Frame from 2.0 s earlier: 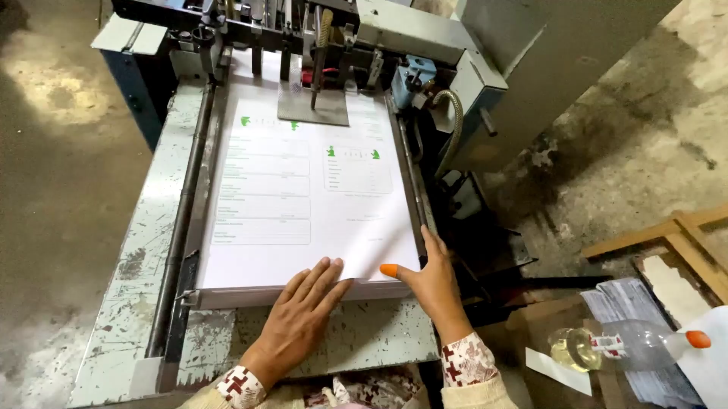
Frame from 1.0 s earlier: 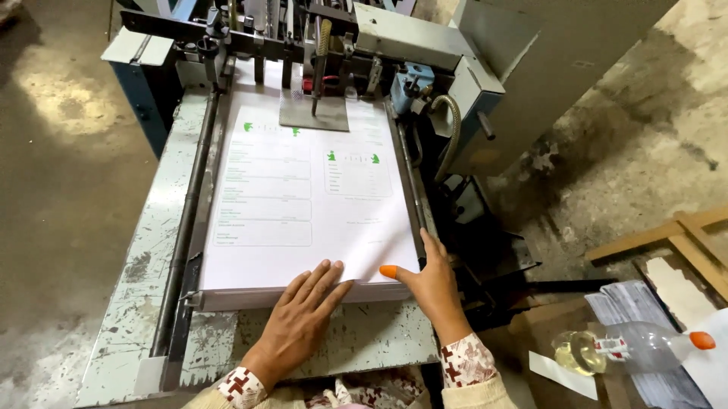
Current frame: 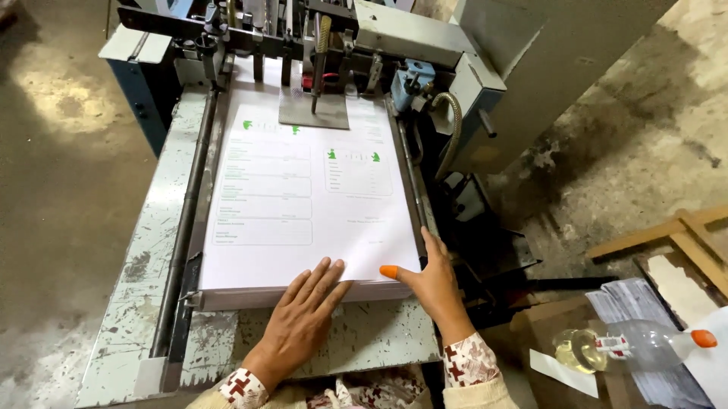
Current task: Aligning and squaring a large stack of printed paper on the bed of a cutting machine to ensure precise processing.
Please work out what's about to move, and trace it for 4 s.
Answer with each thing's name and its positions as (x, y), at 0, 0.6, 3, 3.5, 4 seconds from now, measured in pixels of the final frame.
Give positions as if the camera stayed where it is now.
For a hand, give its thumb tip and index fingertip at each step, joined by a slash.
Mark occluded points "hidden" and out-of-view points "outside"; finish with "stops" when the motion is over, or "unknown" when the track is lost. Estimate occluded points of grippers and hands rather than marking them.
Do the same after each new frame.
left hand: (320, 308)/(350, 277) (312, 313)/(356, 283) (333, 304)/(350, 278) (335, 310)/(354, 283) (330, 305)/(342, 282)

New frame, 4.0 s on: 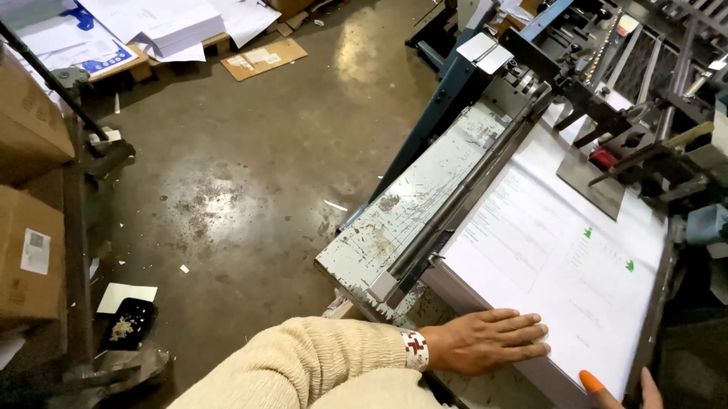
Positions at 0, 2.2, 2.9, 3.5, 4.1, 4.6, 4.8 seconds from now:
left hand: (509, 353)/(544, 348) (514, 373)/(549, 352) (507, 360)/(540, 347) (498, 345)/(556, 347) (501, 358)/(557, 359) stops

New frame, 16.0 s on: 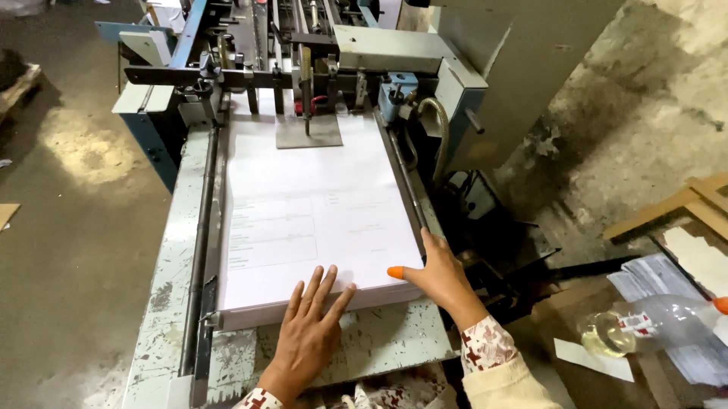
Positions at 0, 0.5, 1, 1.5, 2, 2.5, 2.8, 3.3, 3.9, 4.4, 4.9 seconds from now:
stack of white printed paper sheets: (315, 202) (313, 208) (310, 208) (312, 210) (312, 207) (310, 210) (305, 216) stops

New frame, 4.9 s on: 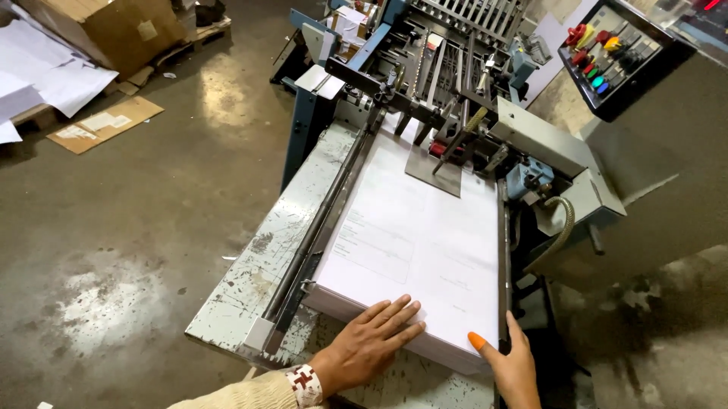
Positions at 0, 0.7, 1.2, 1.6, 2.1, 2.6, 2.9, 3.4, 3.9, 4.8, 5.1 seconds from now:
left hand: (396, 348)/(424, 323) (395, 350)/(423, 328) (396, 351)/(425, 325) (393, 349)/(425, 328) (393, 346)/(427, 324) (396, 351)/(430, 333) (393, 349)/(429, 327) (394, 353)/(431, 337) (394, 349)/(428, 329) (395, 350)/(428, 328) (393, 353)/(429, 336)

